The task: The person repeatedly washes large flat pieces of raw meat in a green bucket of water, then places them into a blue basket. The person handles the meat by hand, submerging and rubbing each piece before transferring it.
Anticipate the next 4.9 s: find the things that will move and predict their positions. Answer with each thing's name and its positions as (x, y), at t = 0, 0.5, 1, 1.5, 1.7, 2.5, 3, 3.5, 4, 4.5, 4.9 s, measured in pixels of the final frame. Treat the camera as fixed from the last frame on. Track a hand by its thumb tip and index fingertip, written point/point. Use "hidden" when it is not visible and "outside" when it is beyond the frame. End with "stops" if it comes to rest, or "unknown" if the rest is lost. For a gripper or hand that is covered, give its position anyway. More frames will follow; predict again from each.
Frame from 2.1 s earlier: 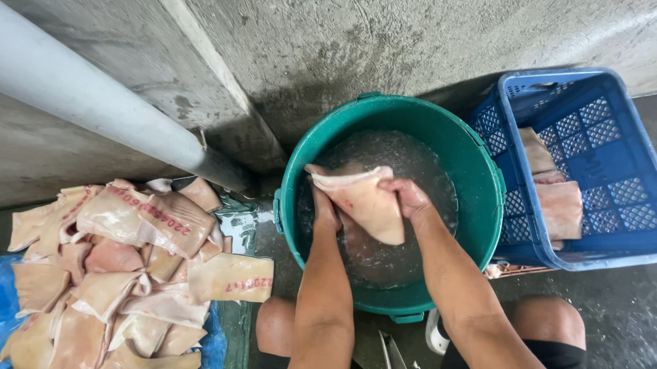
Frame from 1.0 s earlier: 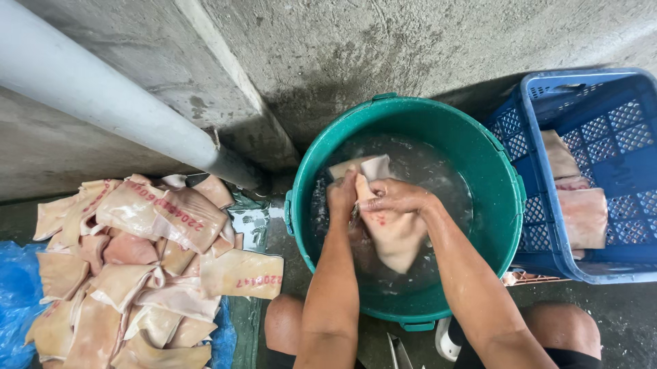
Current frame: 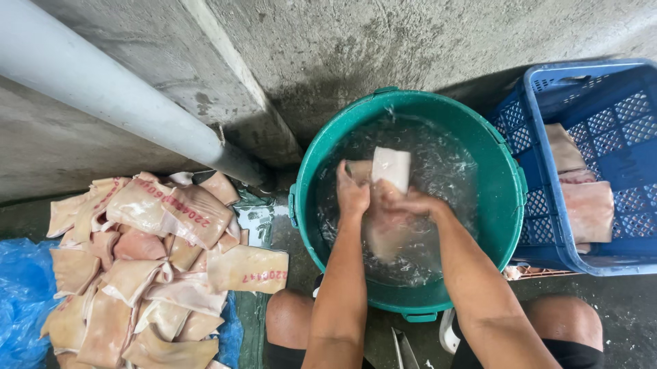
pale pork skin slab: (388, 205) (400, 180) (385, 193) (392, 198) (391, 184) (388, 195) (387, 200) (393, 199) (393, 188) (373, 186) (377, 211)
left hand: (364, 181)/(342, 162) (365, 170)/(358, 172) (374, 200)/(379, 199) (378, 184)/(352, 185) (342, 172)/(362, 185) (390, 184)/(393, 179) (394, 198)/(388, 197) (372, 186)/(353, 182) (381, 200)/(366, 206) (347, 191)/(332, 182) (349, 190)/(350, 192)
right hand: (383, 205)/(402, 184) (417, 149)/(408, 142) (368, 191)/(372, 177) (392, 177)/(390, 175) (404, 162)/(398, 163) (403, 170)/(402, 164) (403, 186)/(405, 176) (403, 167)/(397, 164) (432, 170)/(436, 168) (377, 193)/(372, 184) (359, 192)/(352, 185)

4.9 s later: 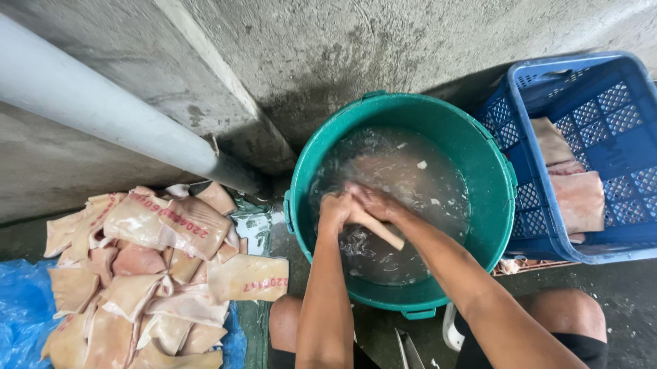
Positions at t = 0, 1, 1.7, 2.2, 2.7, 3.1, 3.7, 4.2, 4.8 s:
pale pork skin slab: (376, 213) (390, 210) (365, 173) (358, 166) (356, 183) (368, 184) (382, 179) (406, 177) (461, 148)
tan pork skin slab: hidden hidden hidden (392, 206) (373, 213) (386, 218) (396, 212) (417, 214) (465, 194)
left hand: (347, 193)/(348, 196) (375, 203)/(368, 188) (356, 184)/(348, 181) (347, 183)/(342, 172) (361, 186)/(365, 172) (384, 230)/(375, 182) (400, 211)/(387, 186) (419, 219)/(401, 184) (425, 227)/(412, 172)
right hand: (356, 195)/(349, 188) (389, 195)/(402, 190) (400, 210)/(407, 209) (418, 209)/(388, 195) (383, 199)/(371, 178) (412, 211)/(389, 187) (416, 197)/(411, 155) (443, 212)/(436, 177) (524, 202)/(536, 152)

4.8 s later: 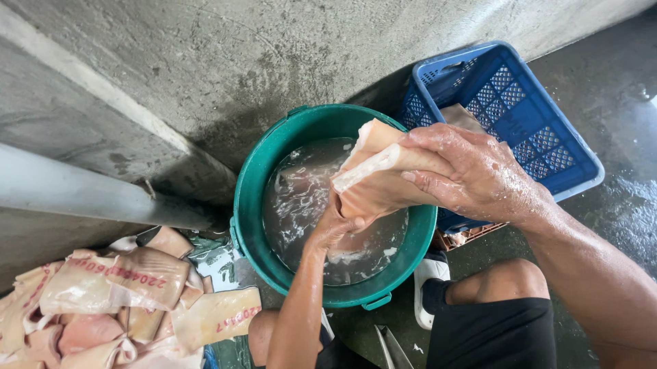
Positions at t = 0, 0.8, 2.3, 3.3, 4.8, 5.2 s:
pale pork skin slab: (372, 146) (446, 113) (454, 102) (446, 121) stops
tan pork skin slab: (382, 184) (440, 176) (449, 147) (480, 124) (469, 140) (469, 140)
left hand: (362, 222)/(345, 175) (382, 199)/(374, 177) (418, 153)/(414, 152) (491, 141)/(477, 114) (323, 223)/(319, 200) (332, 217)/(302, 176)
right hand: (413, 181)/(412, 138) (490, 147)/(507, 106) (482, 120)/(486, 111) (484, 138)/(509, 115) (355, 212)/(354, 208) (360, 184)/(345, 179)

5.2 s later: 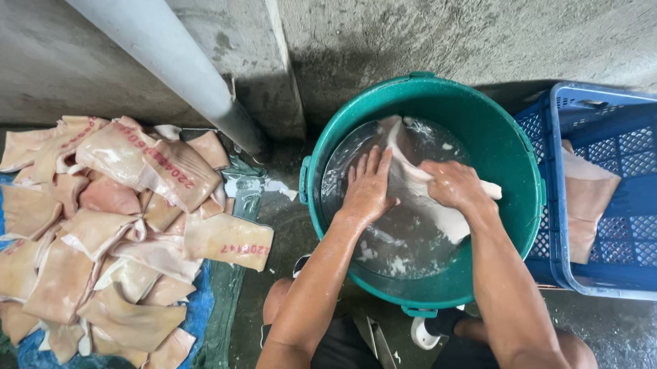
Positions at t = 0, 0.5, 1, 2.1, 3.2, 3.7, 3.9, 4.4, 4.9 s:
large pinkish-white pork skin slab: (426, 190) (408, 200) (397, 205) (402, 201) (395, 199) (391, 173) (392, 162) (409, 175) (395, 174)
left hand: (395, 204)/(387, 148) (412, 158)/(405, 164) (380, 188)/(373, 184) (400, 199)/(410, 178) (383, 148)/(394, 162) (400, 171)/(391, 173) (404, 180)/(393, 172) (390, 233)/(386, 229) (390, 184)/(386, 189)
right hand: (436, 183)/(421, 170) (433, 204)/(413, 192) (418, 205)/(416, 208) (422, 170)/(417, 169) (413, 158)/(400, 165) (396, 162)/(414, 142) (420, 164)/(423, 155) (369, 180)/(362, 170) (410, 167)/(416, 151)

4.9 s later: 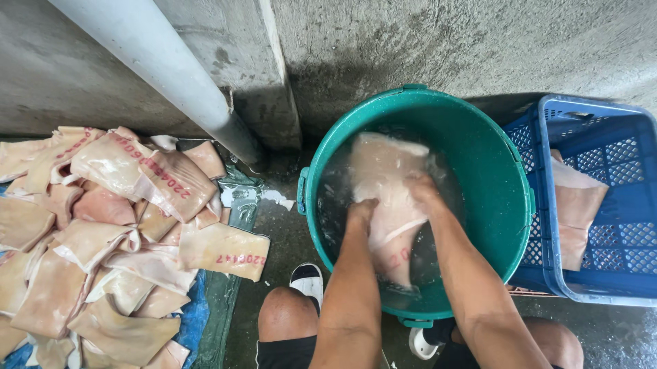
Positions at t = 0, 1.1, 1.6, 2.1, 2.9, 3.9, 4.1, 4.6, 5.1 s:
large pinkish-white pork skin slab: (388, 184) (411, 204) (383, 179) (380, 186) (390, 194) (381, 223) (379, 217) (408, 195) (385, 193)
left hand: (383, 195)/(379, 199) (401, 220)/(388, 219) (365, 175)/(368, 193) (359, 176)/(365, 196) (392, 204)/(397, 220) (385, 217)/(369, 191) (369, 202)/(347, 183) (393, 220)/(378, 186) (376, 188)/(370, 197)
right hand: (402, 177)/(408, 162) (384, 180)/(387, 167) (379, 190)/(383, 178) (389, 189)/(394, 179) (378, 248)/(374, 228) (381, 232)/(390, 224) (384, 221)/(379, 219) (440, 184)/(433, 181) (403, 186)/(395, 185)

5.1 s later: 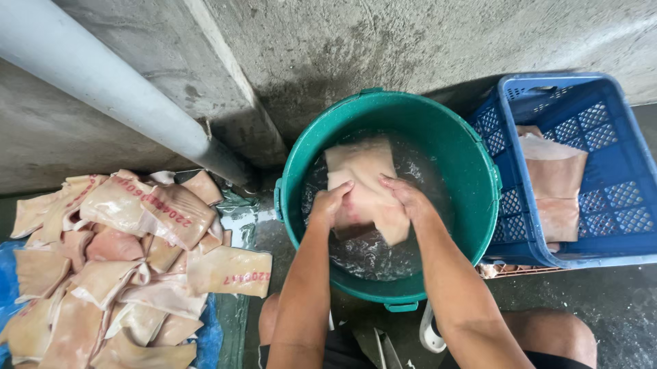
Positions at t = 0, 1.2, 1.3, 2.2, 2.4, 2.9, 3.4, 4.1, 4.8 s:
large pinkish-white pork skin slab: (365, 187) (366, 183) (361, 187) (376, 174) (400, 162) (369, 177) (365, 189) (348, 189) (343, 201)
pork skin slab with red marks: (372, 241) (372, 241) (372, 241) (372, 241) (372, 241) (372, 241) (395, 231) (434, 213) (357, 171)
left hand: (352, 182)/(351, 192) (362, 196)/(361, 192) (368, 196)/(370, 193) (357, 190)/(314, 164) (379, 205)/(339, 144) (348, 178)/(348, 173) (334, 181)/(336, 178) (307, 174)/(311, 171) (347, 177)/(343, 170)
right hand: (382, 178)/(378, 178) (370, 204)/(373, 189) (372, 211)/(366, 194) (400, 187)/(404, 138) (425, 184)/(433, 117) (407, 152)/(399, 151) (379, 210)/(379, 202) (452, 196)/(444, 188) (377, 141)/(374, 126)

